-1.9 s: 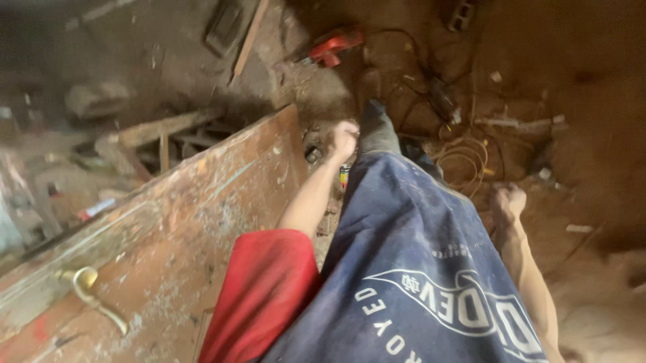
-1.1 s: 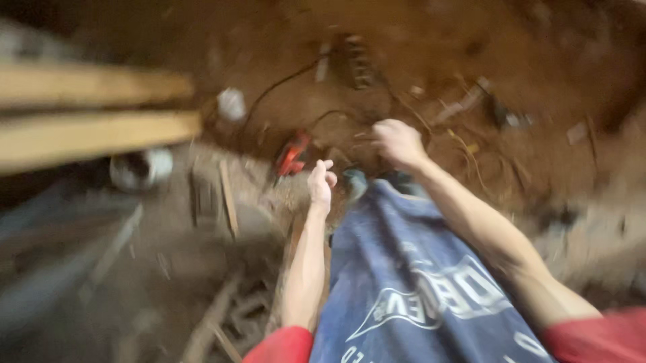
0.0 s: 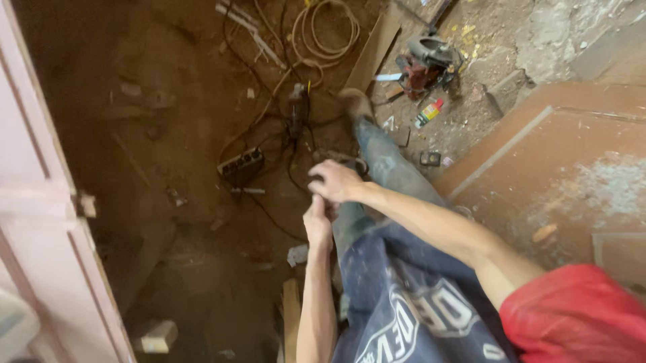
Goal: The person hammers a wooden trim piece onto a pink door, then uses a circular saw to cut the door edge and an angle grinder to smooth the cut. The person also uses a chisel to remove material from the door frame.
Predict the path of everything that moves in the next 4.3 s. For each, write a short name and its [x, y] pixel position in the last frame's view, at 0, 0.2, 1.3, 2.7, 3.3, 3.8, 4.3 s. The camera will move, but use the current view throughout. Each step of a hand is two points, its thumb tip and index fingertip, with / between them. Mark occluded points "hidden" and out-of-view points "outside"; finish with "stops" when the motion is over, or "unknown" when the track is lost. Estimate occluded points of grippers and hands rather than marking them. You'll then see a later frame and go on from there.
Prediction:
red and grey circular saw with power cord: [426, 67] [426, 67] [462, 77] hidden hidden hidden hidden
left hand: [313, 195]/[330, 192] [324, 189]/[334, 188] [369, 153]/[365, 150] outside outside unknown
right hand: [314, 186]/[314, 173] [363, 127]/[363, 125] [460, 91]/[455, 81] unknown

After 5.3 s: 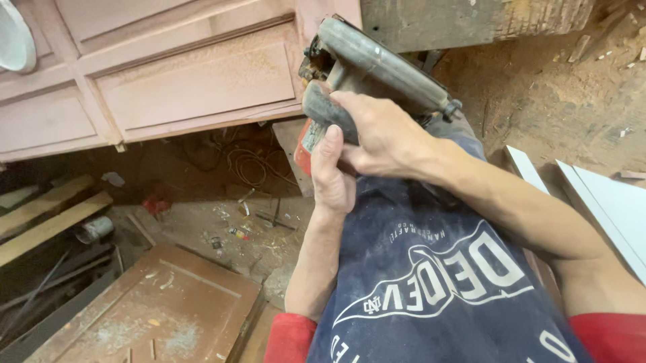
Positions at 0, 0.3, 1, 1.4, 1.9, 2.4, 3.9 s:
red and grey circular saw with power cord: [361, 91] [385, 59] [336, 18] [337, 23] [347, 29] [340, 34] [313, 38]
left hand: [334, 130]/[337, 104] [344, 101]/[354, 89] [294, 33]/[310, 14] [295, 27]/[306, 7] [312, 43]/[315, 18] [311, 48]/[313, 25] [310, 48]/[311, 43]
right hand: [336, 150]/[328, 100] [398, 154]/[379, 101] [380, 106]/[364, 126] [369, 102]/[355, 117] [357, 114]/[378, 115] [357, 116]/[363, 116] [361, 112]/[374, 113]

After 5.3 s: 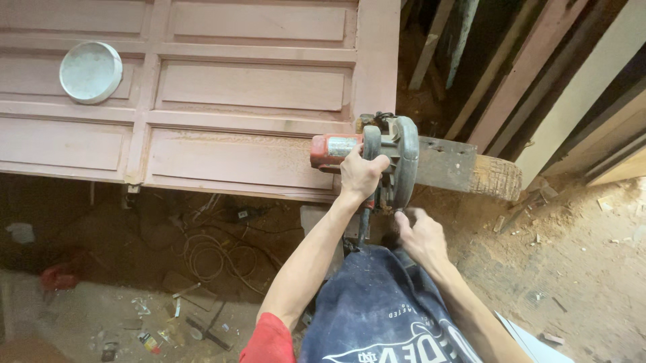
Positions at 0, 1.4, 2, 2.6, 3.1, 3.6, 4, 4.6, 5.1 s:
red and grey circular saw with power cord: [376, 156] [528, 187] [471, 224] [444, 226] [426, 237] [424, 238] [424, 235] stops
left hand: [384, 156]/[373, 150] [357, 240]/[350, 240] [354, 254]/[340, 257] [369, 247]/[336, 248] [365, 241]/[357, 236] [361, 245]/[367, 245] [361, 241]/[368, 243] [360, 242]/[365, 242] [357, 240]/[362, 240]
right hand: [400, 213]/[411, 209] [526, 232]/[521, 209] [491, 290]/[466, 256] [463, 277]/[447, 263] [458, 265]/[438, 254] [457, 262]/[437, 250] [453, 262]/[437, 252] [453, 263]/[433, 251] [452, 261]/[432, 250]

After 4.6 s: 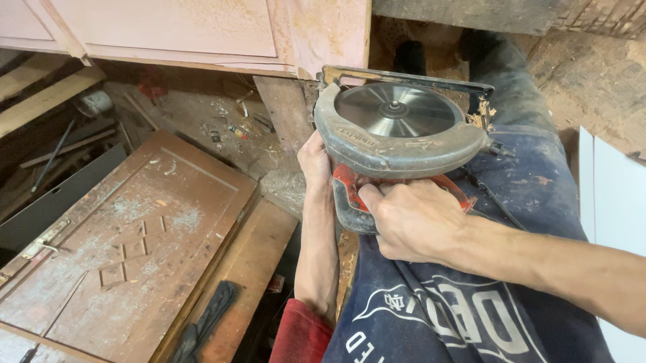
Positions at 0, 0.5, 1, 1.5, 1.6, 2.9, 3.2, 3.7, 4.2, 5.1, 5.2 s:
red and grey circular saw with power cord: [398, 139] [395, 137] [401, 137] [399, 134] [399, 136] [385, 133] [385, 133] [380, 132] [371, 129] [395, 137] [422, 143]
left hand: [324, 129]/[334, 127] [320, 127]/[330, 124] [324, 126]/[332, 118] [324, 124]/[330, 117] [323, 125]/[331, 117] [316, 124]/[323, 118] [315, 127]/[323, 123] [313, 126]/[320, 120] [306, 124]/[317, 121] [317, 137]/[320, 132] [320, 139]/[323, 135]
right hand: [388, 223]/[374, 196] [390, 218]/[374, 193] [394, 222]/[377, 191] [399, 220]/[379, 186] [398, 221]/[378, 186] [382, 217]/[363, 187] [379, 215]/[358, 184] [378, 217]/[359, 187] [371, 215]/[352, 188] [401, 226]/[377, 191] [427, 237]/[398, 194]

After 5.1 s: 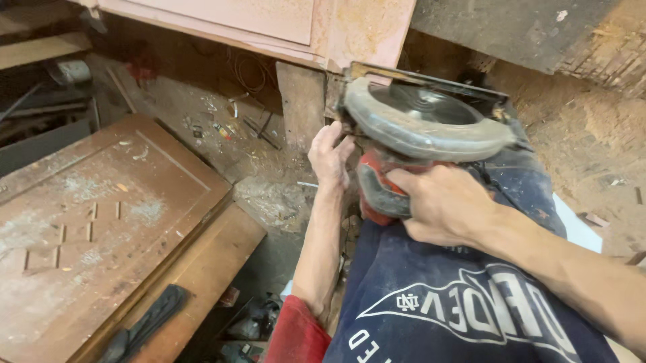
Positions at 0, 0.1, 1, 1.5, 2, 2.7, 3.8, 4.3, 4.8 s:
red and grey circular saw with power cord: [424, 131] [450, 138] [499, 159] [455, 171] [418, 161] [408, 136] [410, 128] [412, 129] [405, 128]
left hand: [332, 129]/[335, 126] [334, 133]/[336, 130] [387, 101]/[391, 97] [323, 109]/[303, 99] [338, 126]/[325, 118] [338, 124]/[323, 114] [337, 122]/[325, 116] [336, 122]/[326, 117] [330, 123]/[320, 119]
right hand: [416, 218]/[395, 182] [440, 232]/[417, 186] [462, 216]/[472, 176] [443, 234]/[439, 194] [412, 236]/[398, 195] [406, 219]/[389, 182] [443, 213]/[409, 177] [444, 208]/[412, 178] [444, 204]/[413, 175]

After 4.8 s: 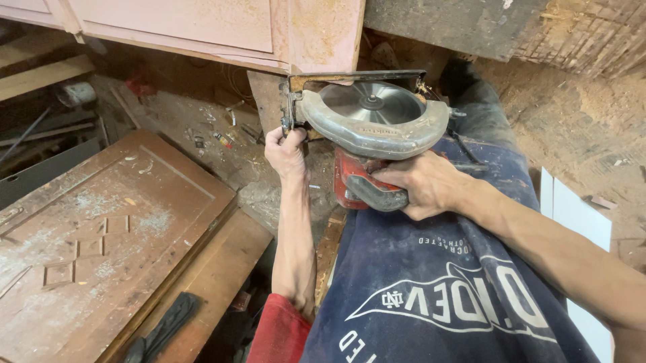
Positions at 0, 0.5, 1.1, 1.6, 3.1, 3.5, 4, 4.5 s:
red and grey circular saw with power cord: [368, 129] [362, 128] [357, 127] [398, 149] [367, 208] [368, 229] [341, 247] [272, 130]
left hand: [299, 129]/[290, 126] [292, 136]/[280, 133] [287, 138]/[276, 136] [298, 140]/[297, 133] [287, 171]/[295, 175] [358, 265]/[358, 235] [308, 266]/[317, 233] [221, 166]/[228, 135]
right hand: [410, 201]/[377, 176] [410, 198]/[379, 176] [404, 197]/[374, 179] [437, 227]/[407, 200] [370, 249]/[371, 222] [366, 268]/[360, 235] [334, 322]/[317, 296] [349, 181]/[327, 193]

